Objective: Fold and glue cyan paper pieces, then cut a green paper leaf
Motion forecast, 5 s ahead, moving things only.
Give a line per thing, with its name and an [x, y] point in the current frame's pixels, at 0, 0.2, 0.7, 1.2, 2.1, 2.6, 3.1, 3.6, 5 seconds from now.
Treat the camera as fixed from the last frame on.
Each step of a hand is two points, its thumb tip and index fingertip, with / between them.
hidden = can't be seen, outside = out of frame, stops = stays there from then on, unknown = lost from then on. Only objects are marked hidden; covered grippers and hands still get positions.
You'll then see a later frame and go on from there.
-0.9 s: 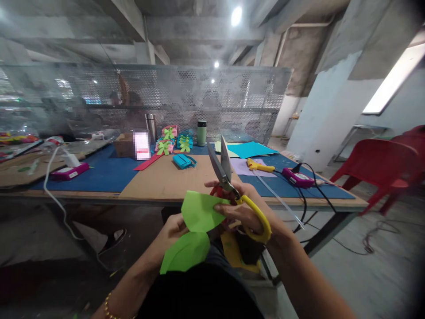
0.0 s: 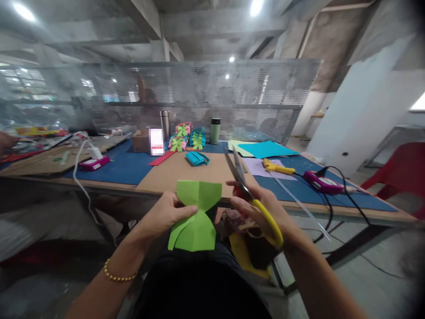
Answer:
green paper leaf cutout: [197, 213] [184, 193] [187, 189] [188, 190] [191, 191] [190, 191] [191, 190] [190, 190] [193, 194]
yellow-handled scissors: [250, 199] [256, 235] [242, 253] [240, 252] [240, 253] [240, 251] [240, 251] [241, 251] [248, 250]
left hand: [202, 210]/[203, 209] [183, 189]/[186, 185] [187, 187]/[188, 182] [188, 189]/[189, 185] [191, 190]/[189, 189] [190, 189]/[188, 187] [189, 190]/[188, 188] [189, 188]/[187, 188] [191, 190]/[191, 190]
right hand: [231, 199]/[226, 186] [239, 236]/[229, 219] [231, 257]/[215, 236] [226, 253]/[212, 235] [223, 252]/[212, 234] [224, 250]/[214, 235] [224, 248]/[214, 235] [226, 252]/[215, 236] [234, 262]/[229, 254]

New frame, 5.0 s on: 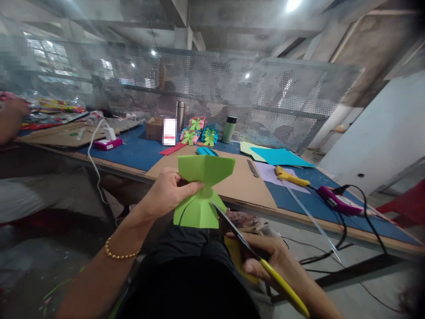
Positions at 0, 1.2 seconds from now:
left hand: [205, 185]/[203, 185] [211, 189]/[212, 182]
right hand: [242, 265]/[233, 256] [244, 269]/[229, 244]

